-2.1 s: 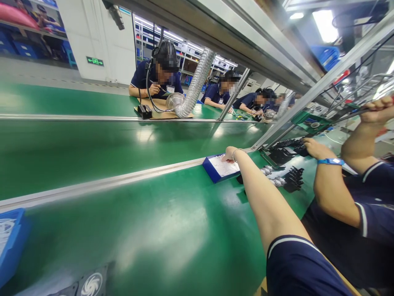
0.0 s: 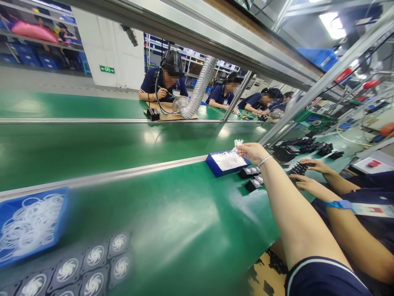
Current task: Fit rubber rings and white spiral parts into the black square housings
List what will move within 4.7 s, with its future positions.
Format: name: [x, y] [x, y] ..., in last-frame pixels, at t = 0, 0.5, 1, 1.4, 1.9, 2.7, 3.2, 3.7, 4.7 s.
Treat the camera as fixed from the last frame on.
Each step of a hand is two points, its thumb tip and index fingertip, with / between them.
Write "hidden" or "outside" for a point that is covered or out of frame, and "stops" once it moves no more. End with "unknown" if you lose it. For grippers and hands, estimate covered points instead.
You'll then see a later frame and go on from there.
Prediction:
bunch of small white plastic sticks: [238, 148] [199, 221] [170, 236] [166, 249] [153, 281] outside outside outside outside
right hand: [235, 141]/[234, 143] [198, 219]/[206, 228] [175, 245]/[173, 254] [175, 279]/[175, 233] outside/[144, 261] outside/[101, 294] [98, 295]/outside [112, 238]/[109, 238] outside

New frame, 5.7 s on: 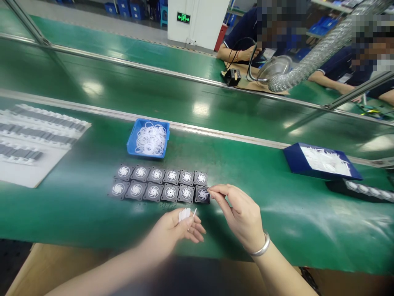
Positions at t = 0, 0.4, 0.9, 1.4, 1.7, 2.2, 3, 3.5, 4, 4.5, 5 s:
bunch of small white plastic sticks: [185, 215] [185, 217] [184, 218] [175, 213] [176, 215] [175, 218] [172, 214] [173, 215] [174, 215] [172, 217] [161, 220]
left hand: [197, 216]/[200, 225] [195, 215]/[202, 228] [195, 217]/[197, 235] [183, 214]/[191, 218] [183, 215]/[190, 222] [182, 218]/[189, 236] [178, 213]/[185, 220] [178, 214]/[184, 230] [177, 214]/[184, 231] [177, 216]/[185, 231] [167, 218]/[176, 235]
right hand: [214, 193]/[209, 191] [209, 193]/[208, 193] [194, 221]/[191, 218] [191, 171]/[188, 172] [187, 172]/[188, 174] [181, 215]/[181, 219] [193, 190]/[190, 190] [194, 183]/[201, 177] [189, 174]/[190, 174] [185, 185]/[183, 175] [166, 217]/[173, 221]

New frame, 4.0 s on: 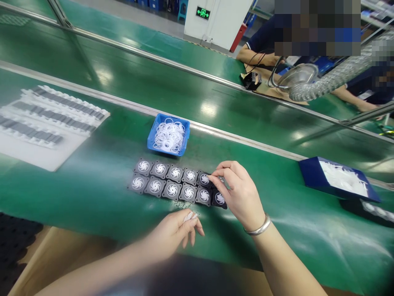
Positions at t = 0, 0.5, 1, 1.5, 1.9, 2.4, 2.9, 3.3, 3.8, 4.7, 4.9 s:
bunch of small white plastic sticks: [191, 216] [190, 218] [181, 221] [177, 210] [177, 214] [176, 219] [174, 211] [175, 214] [173, 214] [162, 207] [163, 207]
left hand: [196, 216]/[200, 234] [196, 218]/[202, 234] [191, 221]/[196, 238] [184, 211]/[189, 222] [185, 214]/[192, 230] [184, 216]/[189, 239] [179, 210]/[184, 221] [181, 215]/[185, 229] [179, 214]/[186, 227] [167, 207]/[176, 214] [167, 207]/[177, 216]
right hand: [213, 177]/[213, 177] [211, 189]/[209, 178] [193, 220]/[199, 225] [199, 172]/[196, 170] [196, 174]/[203, 168] [184, 216]/[187, 223] [197, 192]/[194, 193] [197, 190]/[194, 191] [202, 190]/[204, 186] [184, 166]/[180, 165] [182, 167]/[179, 166]

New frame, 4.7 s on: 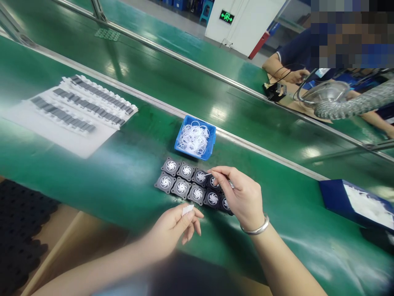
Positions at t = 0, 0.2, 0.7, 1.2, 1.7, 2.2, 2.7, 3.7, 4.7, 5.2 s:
bunch of small white plastic sticks: [188, 210] [189, 210] [190, 211] [191, 218] [186, 209] [187, 211] [179, 206] [179, 207] [171, 205] [167, 201]
left hand: [195, 211]/[201, 219] [195, 211]/[202, 221] [197, 211]/[203, 226] [199, 219]/[200, 241] [192, 209]/[199, 218] [194, 211]/[202, 219] [186, 206]/[195, 217] [183, 206]/[190, 218] [176, 205]/[186, 217] [172, 201]/[181, 208]
right hand: [216, 173]/[212, 171] [214, 173]/[210, 172] [215, 190]/[220, 183] [200, 218]/[204, 224] [211, 193]/[207, 190] [213, 193]/[220, 182] [201, 189]/[198, 191] [193, 166]/[190, 164] [186, 198]/[187, 204] [190, 187]/[184, 183]

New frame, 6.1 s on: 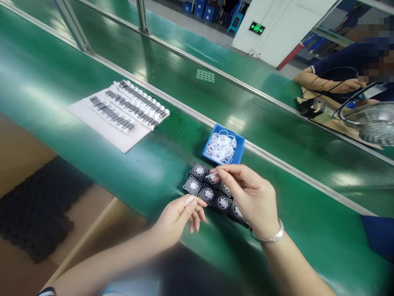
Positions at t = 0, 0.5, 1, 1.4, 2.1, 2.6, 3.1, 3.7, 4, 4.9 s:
bunch of small white plastic sticks: [190, 201] [191, 203] [192, 205] [192, 207] [191, 210] [188, 205] [188, 207] [192, 208] [195, 216] outside
left hand: [197, 200]/[205, 208] [198, 204]/[205, 212] [199, 205]/[207, 215] [199, 206]/[205, 216] [199, 210]/[202, 226] [196, 206]/[203, 214] [196, 207]/[203, 217] [199, 209]/[204, 219] [205, 217]/[207, 233] unknown
right hand: [221, 174]/[216, 172] [205, 167]/[203, 168] [208, 168]/[202, 161] [203, 169]/[197, 171] [198, 211]/[194, 208] [207, 193]/[205, 194] [202, 184]/[198, 181] [217, 185]/[224, 176] [200, 210]/[196, 195] outside/[345, 290]

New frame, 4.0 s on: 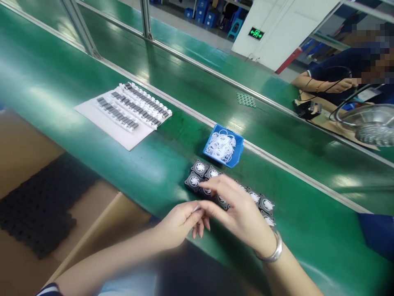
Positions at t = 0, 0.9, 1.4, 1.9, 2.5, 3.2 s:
bunch of small white plastic sticks: [196, 209] outside outside hidden hidden hidden
group of black square housings with white spirals: [231, 196] [231, 196] [231, 196] [231, 196] [249, 213] outside
right hand: [202, 201]/[198, 188] [356, 282]/[337, 277] outside [368, 238]/[375, 215] [268, 247]/[279, 215] outside

